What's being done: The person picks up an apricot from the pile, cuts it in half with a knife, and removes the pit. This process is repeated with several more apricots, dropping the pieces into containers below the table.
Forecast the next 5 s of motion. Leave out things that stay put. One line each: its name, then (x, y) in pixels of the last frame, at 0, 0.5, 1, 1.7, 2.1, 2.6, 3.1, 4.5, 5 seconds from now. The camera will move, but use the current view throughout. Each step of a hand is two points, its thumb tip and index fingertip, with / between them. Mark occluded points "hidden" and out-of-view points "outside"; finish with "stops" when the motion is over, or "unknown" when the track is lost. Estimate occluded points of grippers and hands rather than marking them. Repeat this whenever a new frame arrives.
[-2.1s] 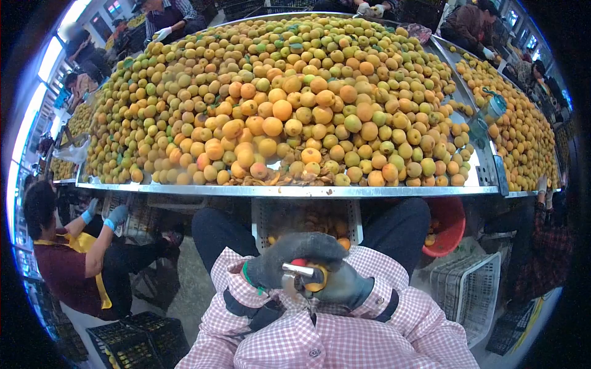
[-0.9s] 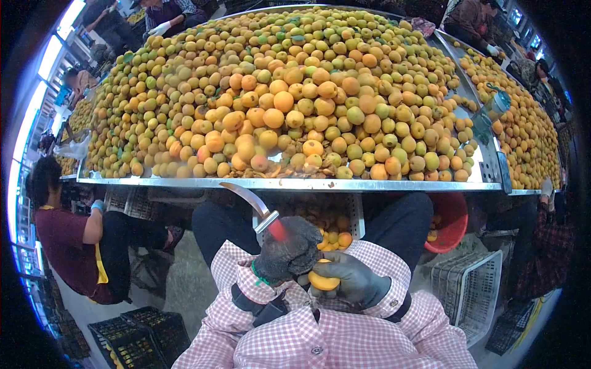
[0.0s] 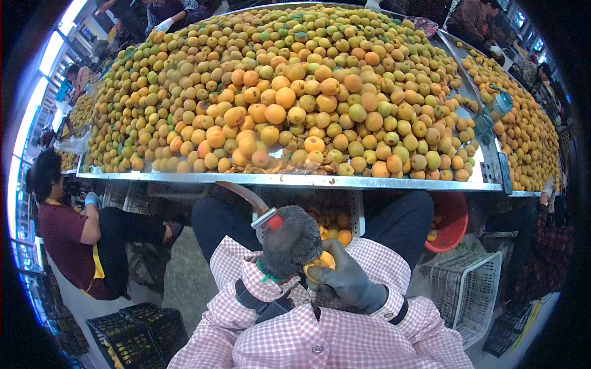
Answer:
red-handled curved knife: (263, 216) (268, 223) (255, 185) (251, 177) (231, 140) (241, 179) (310, 222) (314, 233) (304, 231)
orange apricot: (320, 266) (324, 261) (321, 243) (313, 227) (313, 183) (312, 219) hidden hidden hidden
left hand: (293, 224)/(300, 227) (301, 228)/(310, 224) (273, 194)/(287, 199) (278, 175)/(291, 180) (262, 135)/(264, 135) (264, 177)/(268, 185) (311, 228)/(308, 221) (322, 256)/(326, 241) (310, 251)/(299, 230)
right hand: (311, 271)/(312, 252) (310, 266)/(311, 245) (309, 244)/(313, 229) (299, 237)/(306, 208) (310, 160)/(302, 169) (307, 222)/(312, 207) (316, 204)/(306, 199) (313, 229)/(314, 225) (327, 259)/(319, 216)

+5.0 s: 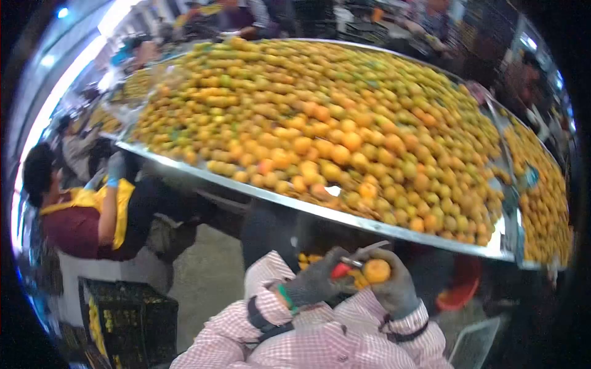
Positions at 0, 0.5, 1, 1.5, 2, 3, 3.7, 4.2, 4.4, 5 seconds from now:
red-handled curved knife: (352, 263) (354, 278) (348, 281) (356, 282) (342, 257) (354, 285) (358, 272) (360, 268) (362, 265) (362, 258)
orange apricot: (376, 271) (370, 283) (363, 284) (369, 282) (381, 263) (389, 278) (386, 268) (384, 262) (383, 255) (378, 251)
left hand: (353, 281)/(347, 261) (353, 293)/(352, 274) (346, 295)/(345, 276) (354, 294)/(352, 278) (354, 272)/(353, 245) (350, 290)/(358, 272) (357, 282)/(358, 267) (364, 280)/(363, 265) (368, 277)/(366, 262) (357, 267)/(357, 251)
right hand: (373, 287)/(371, 253) (354, 299)/(362, 268) (347, 298)/(359, 270) (354, 297)/(358, 270) (369, 275)/(381, 252) (368, 294)/(385, 266) (379, 284)/(380, 249) (373, 275)/(376, 245) (381, 263)/(376, 239) (375, 258)/(381, 238)

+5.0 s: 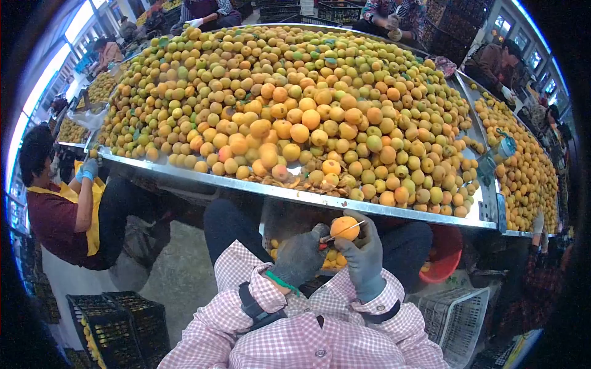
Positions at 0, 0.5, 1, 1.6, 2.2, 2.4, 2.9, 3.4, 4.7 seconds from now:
red-handled curved knife: (331, 238) (325, 239) (319, 261) (305, 231) (281, 226) (298, 231) (279, 228) (270, 224) (278, 223)
orange apricot: (344, 229) (346, 227) (336, 259) (346, 249) (345, 257) (320, 288) (322, 286) (330, 271) (320, 275)
left hand: (327, 248)/(324, 231) (323, 248)/(319, 234) (336, 277)/(342, 234) (329, 246)/(331, 230) (308, 235)/(297, 205) (321, 245)/(329, 234) (295, 225)/(308, 216) (286, 220)/(297, 217) (295, 217)/(308, 220)
right hand: (341, 236)/(347, 214) (348, 228)/(346, 219) (329, 262)/(328, 243) (351, 233)/(342, 236) (342, 247)/(336, 241) (318, 270)/(307, 277) (317, 269)/(307, 266) (316, 280)/(317, 256) (306, 283)/(314, 260)

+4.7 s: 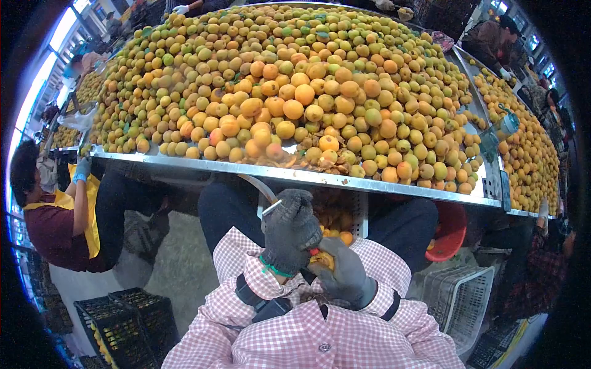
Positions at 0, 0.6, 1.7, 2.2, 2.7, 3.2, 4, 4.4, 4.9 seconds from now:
red-handled curved knife: (273, 207) (264, 194) (247, 200) (269, 212) (305, 215) (318, 214) (335, 230) (335, 248) (337, 240)
orange apricot: (322, 261) (318, 245) (315, 233) hidden hidden hidden hidden hidden hidden
yellow-orange apricot: hidden hidden hidden hidden (349, 202) (355, 224) (353, 230) (359, 251) (355, 249)
left hand: (292, 198)/(306, 201) (276, 183)/(286, 183) (254, 190)/(266, 191) (288, 207)/(292, 209) (313, 213)/(311, 206) (325, 233)/(322, 222) (333, 251)/(323, 231) (333, 261)/(325, 243) (335, 255)/(327, 230)
right hand: (308, 270)/(315, 244) (316, 247)/(310, 231) (309, 229)/(310, 227) (354, 147)/(360, 136) (343, 209)/(337, 181) (351, 231)/(348, 209) (347, 232)/(343, 220) (348, 263)/(354, 234) (339, 258)/(355, 229)

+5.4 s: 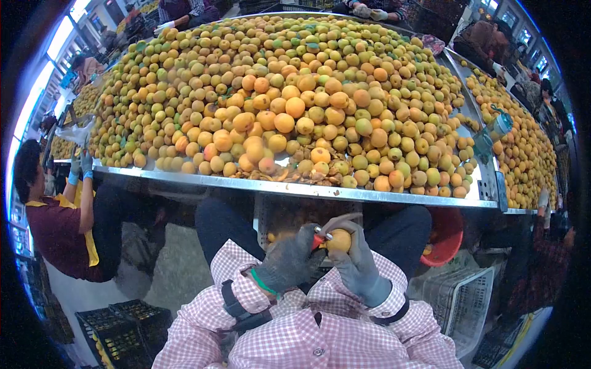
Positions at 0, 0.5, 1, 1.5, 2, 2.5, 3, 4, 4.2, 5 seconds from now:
red-handled curved knife: (320, 237) (315, 222) (323, 251) (326, 258) (317, 243) (320, 231) (313, 230) (313, 237) (307, 235) (315, 245)
yellow-orange apricot: (338, 241) (351, 233) (366, 244) (361, 251) (348, 239) (341, 232) (337, 229) (336, 236) (330, 234) (359, 241)
left hand: (323, 251)/(316, 231) (323, 244)/(312, 217) (325, 267)/(320, 245) (320, 267)/(313, 253) (319, 253)/(311, 235) (320, 247)/(310, 230) (313, 243)/(308, 226) (316, 246)/(306, 227) (312, 244)/(303, 225) (321, 251)/(327, 224)
right hand: (333, 250)/(334, 226) (343, 245)/(345, 220) (357, 258)/(359, 228) (347, 267)/(349, 241) (328, 255)/(329, 225) (335, 244)/(329, 216) (313, 252)/(324, 215) (332, 248)/(320, 216) (331, 246)/(318, 212) (345, 257)/(350, 221)

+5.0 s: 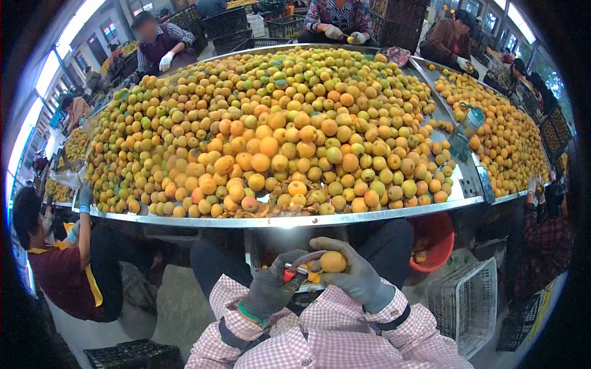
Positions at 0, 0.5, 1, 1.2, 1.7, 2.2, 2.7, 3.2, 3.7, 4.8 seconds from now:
red-handled curved knife: (295, 270) (304, 282) (304, 282) (304, 282) (300, 267) (302, 258) (272, 258) (310, 275) (309, 291) (296, 252)
yellow-orange apricot: (332, 262) (330, 266) (324, 271) (321, 273) (317, 260) (311, 254) (324, 239) (319, 272) hidden (314, 271)
left hand: (302, 275)/(302, 251) (299, 290)/(297, 270) (297, 289)/(295, 270) (297, 287)/(296, 269) (290, 268)/(290, 257) (289, 267)/(290, 253) (288, 262)/(282, 253) (313, 285)/(313, 253) (309, 305)/(320, 280) (320, 264)/(314, 246)
right hand: (321, 278)/(323, 246) (313, 283)/(319, 253) (308, 287)/(310, 260) (304, 287)/(308, 258) (307, 268)/(315, 245) (309, 260)/(306, 248) (326, 243)/(314, 235) (315, 263)/(302, 262) (305, 262)/(292, 262) (308, 269)/(317, 256)

